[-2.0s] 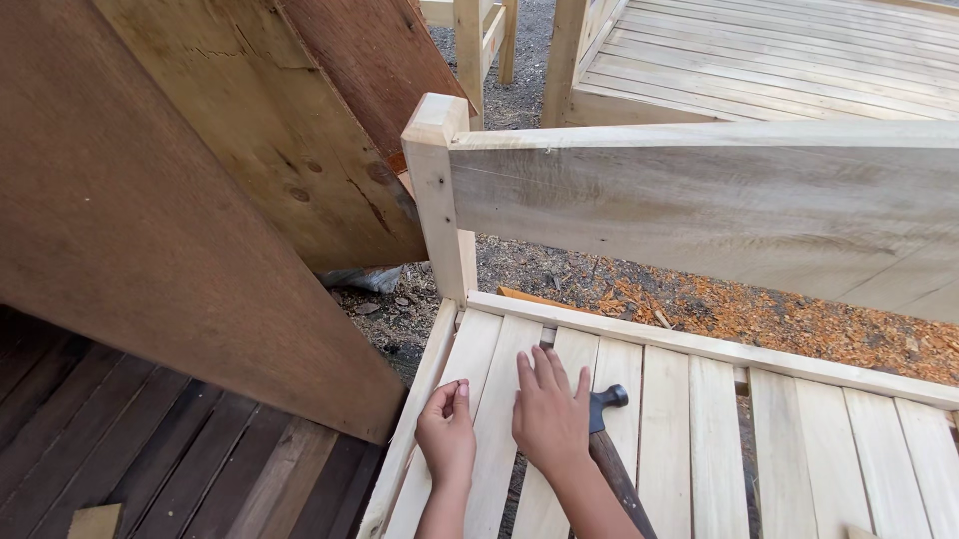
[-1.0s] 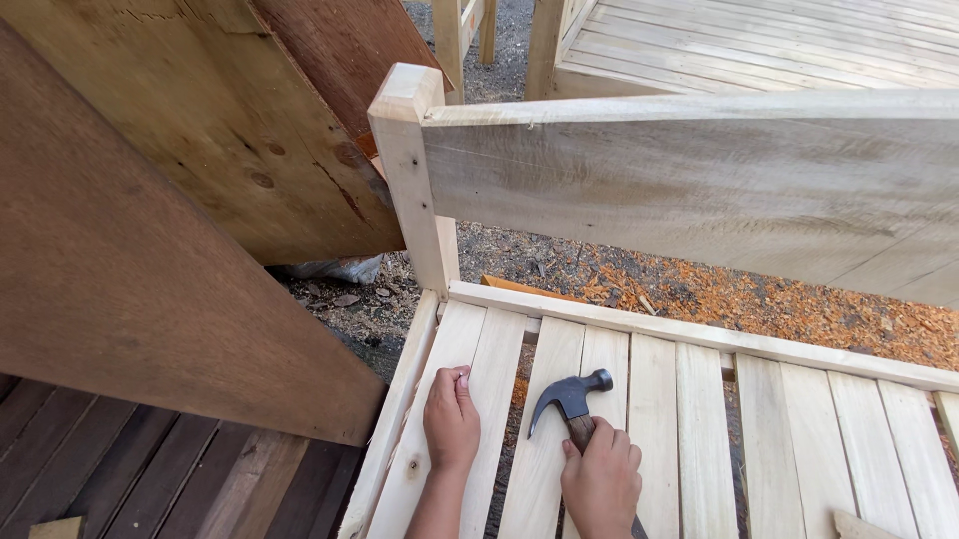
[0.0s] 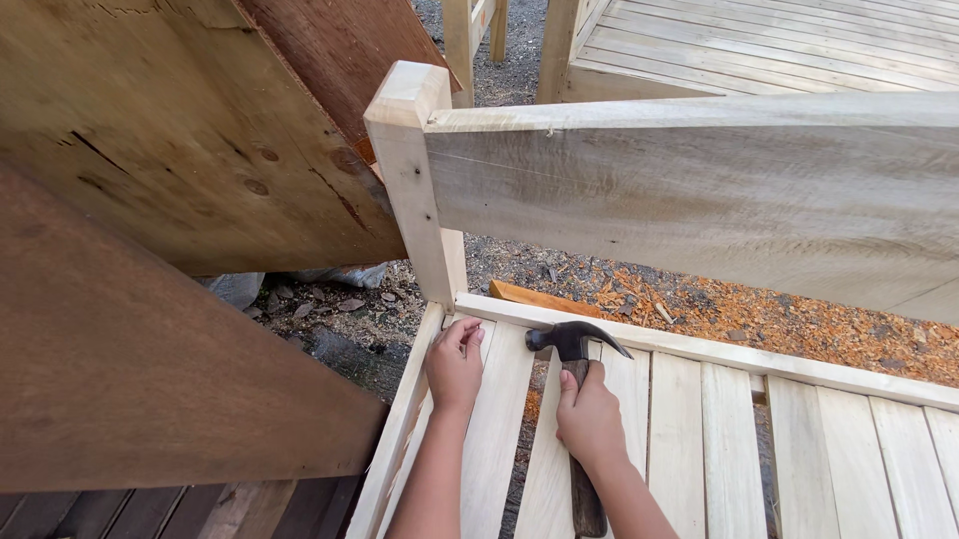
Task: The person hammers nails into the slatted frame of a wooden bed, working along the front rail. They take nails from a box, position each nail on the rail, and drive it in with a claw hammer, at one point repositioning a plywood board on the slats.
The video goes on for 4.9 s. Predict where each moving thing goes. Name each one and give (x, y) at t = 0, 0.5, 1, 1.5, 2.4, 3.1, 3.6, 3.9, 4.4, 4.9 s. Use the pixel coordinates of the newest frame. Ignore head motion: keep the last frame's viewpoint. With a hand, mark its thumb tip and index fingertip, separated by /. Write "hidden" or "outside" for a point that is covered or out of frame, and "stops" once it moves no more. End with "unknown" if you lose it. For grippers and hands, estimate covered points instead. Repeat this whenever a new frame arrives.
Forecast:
claw hammer: (578, 397) (578, 400) (576, 400) (571, 400) (519, 354) (560, 386) (517, 358) (531, 351) (591, 410) (795, 535)
left hand: (478, 330)/(476, 323) (467, 321)/(467, 319) (467, 323)/(467, 320) (471, 323)/(472, 322) (475, 329)/(475, 322) (470, 353)/(474, 336) (480, 370)/(479, 351) (482, 368)/(481, 349) (492, 366)/(480, 351) (761, 530)/(760, 525)
right hand: (564, 372)/(578, 381) (564, 375)/(575, 381) (562, 375)/(576, 380) (547, 384)/(566, 376) (504, 356)/(525, 350) (536, 374)/(558, 374) (499, 353)/(521, 345) (510, 348)/(532, 338) (568, 389)/(583, 389) (763, 487)/(761, 485)

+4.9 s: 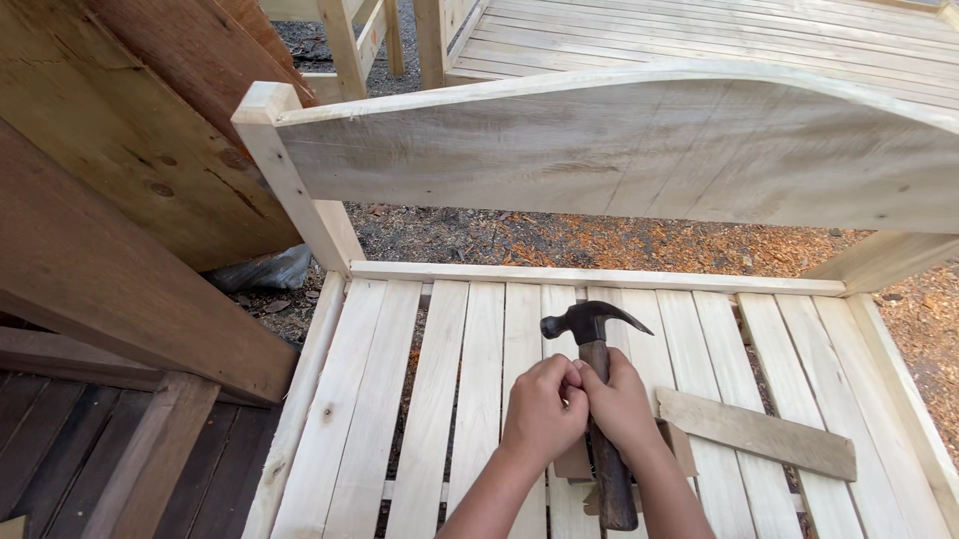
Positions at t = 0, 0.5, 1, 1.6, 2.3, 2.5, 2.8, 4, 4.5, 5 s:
claw hammer: (599, 386) (653, 405) (632, 395) (625, 397) (631, 399) (633, 398) (630, 399) (483, 459) stops
yellow cardboard nail box: (659, 452) (659, 452) (659, 452) (659, 452) (659, 452) (659, 452) (659, 452) (659, 452) (617, 460) (609, 445)
single steel nail: hidden hidden hidden hidden hidden (571, 400) (511, 379) hidden hidden hidden
left hand: (573, 385)/(572, 382) (610, 453)/(613, 450) (591, 441)/(593, 434) (582, 439)/(586, 436) (582, 422)/(575, 424) (579, 400)/(573, 409) (518, 378)/(513, 388) (466, 395)/(472, 407) (570, 461)/(525, 447) (535, 444)/(506, 418)
right hand: (579, 360)/(584, 363) (631, 400)/(648, 385) (609, 390)/(624, 376) (599, 387)/(616, 374) (605, 386)/(621, 374) (605, 385)/(621, 374) (601, 382)/(618, 368) (536, 483)/(526, 468) (594, 457)/(586, 434) (594, 448)/(599, 426)

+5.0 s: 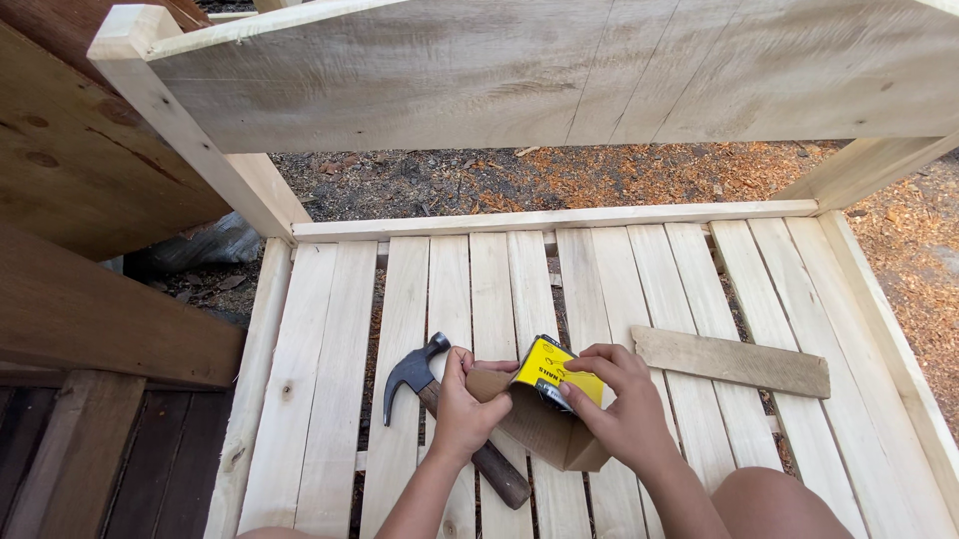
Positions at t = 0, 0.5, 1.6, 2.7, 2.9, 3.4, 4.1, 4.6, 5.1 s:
yellow cardboard nail box: (551, 401) (520, 401) (521, 349) (529, 326) (519, 324) (465, 332) (423, 339) stops
single steel nail: hidden hidden (465, 351) (457, 340) (448, 338) (392, 334) outside outside hidden
left hand: (506, 393)/(475, 370) (485, 372)/(455, 366) (467, 350)/(476, 362) (458, 339)/(464, 345) (448, 340)/(455, 346) (394, 335)/(395, 330) outside outside outside
right hand: (565, 391)/(569, 369) (504, 436)/(551, 352) (522, 369)/(555, 307) (547, 329)/(567, 285) (557, 310)/(540, 307) (478, 303)/(472, 286) outside outside outside

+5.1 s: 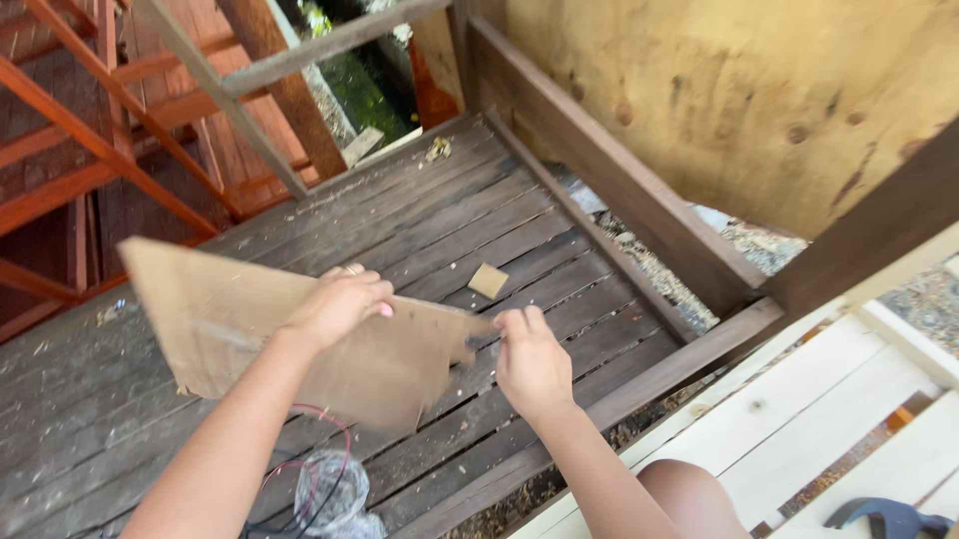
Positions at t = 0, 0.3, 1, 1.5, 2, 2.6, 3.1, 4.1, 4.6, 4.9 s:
brown plywood board: (307, 332) (433, 280) hidden hidden outside outside outside outside stops
left hand: (386, 311)/(384, 309) (486, 250)/(463, 238) outside unknown
right hand: (509, 339)/(503, 326) (664, 250)/(650, 250) outside unknown

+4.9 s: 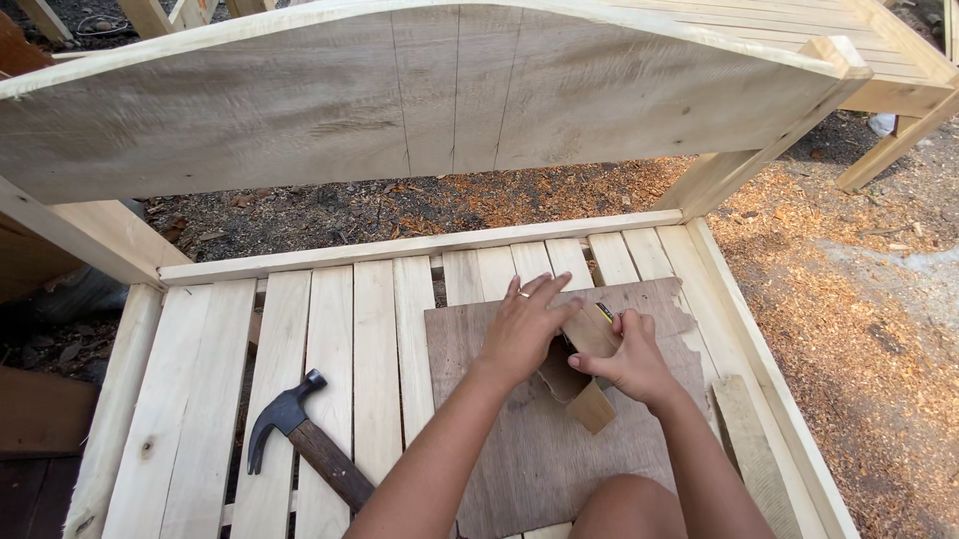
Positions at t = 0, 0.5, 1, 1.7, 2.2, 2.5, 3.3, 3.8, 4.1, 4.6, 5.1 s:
claw hammer: (321, 452) (321, 452) (321, 452) (321, 452) (321, 452) (321, 452) (321, 452) (299, 418) (293, 365) (278, 323) (278, 322)
yellow cardboard nail box: (581, 359) (588, 344) (613, 345) (657, 342) (678, 345) (677, 336) stops
pile of steel nails: hidden (545, 367) (550, 374) (560, 381) (560, 358) stops
single steel nail: hidden hidden hidden hidden hidden hidden (374, 341) (234, 358) (248, 309) (264, 285) (264, 285)
left hand: (554, 324)/(573, 303) (572, 418)/(512, 349) (570, 398)/(521, 334) (572, 379)/(546, 333) (503, 364)/(492, 320) (440, 339)/(445, 328) (361, 354)/(381, 343) (236, 356)/(241, 358) (249, 307)/(249, 312) (263, 284)/(261, 288) (262, 283)/(262, 288)
right hand: (572, 364)/(615, 333) (567, 379)/(620, 343) (592, 366)/(651, 345) (692, 343)/(692, 351) (746, 350)/(791, 376) (509, 306)/(509, 311) (373, 350)/(371, 337) (338, 432)/(359, 404) (338, 363)/(345, 368) (326, 329)/(331, 329) (329, 330)/(332, 331)

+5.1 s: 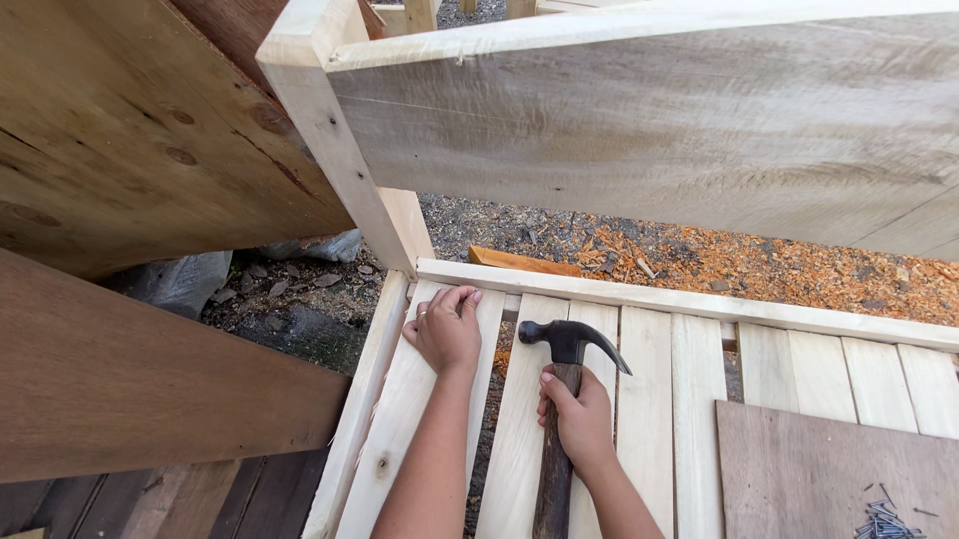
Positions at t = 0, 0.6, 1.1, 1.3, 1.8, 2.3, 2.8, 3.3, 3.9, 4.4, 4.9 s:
claw hammer: (563, 401) (563, 399) (558, 385) (551, 350) (512, 316) (545, 321) (516, 315) (659, 405) (688, 426) (663, 421) (672, 379)
left hand: (475, 292)/(472, 297) (476, 294)/(475, 297) (477, 296)/(476, 298) (481, 296)/(480, 299) (483, 295)/(482, 296) (479, 326)/(478, 314) (479, 332)/(481, 318) (485, 333)/(483, 325) (808, 480)/(827, 480) (823, 472)/(833, 466) (771, 402)/(774, 392)
right hand: (546, 375)/(544, 374) (549, 373)/(546, 375) (554, 342)/(545, 364) (526, 336)/(544, 334) (503, 314)/(518, 300) (531, 310)/(552, 297) (503, 314)/(518, 299) (625, 381)/(643, 384) (627, 404)/(645, 408) (608, 413)/(627, 410) (609, 393)/(636, 384)

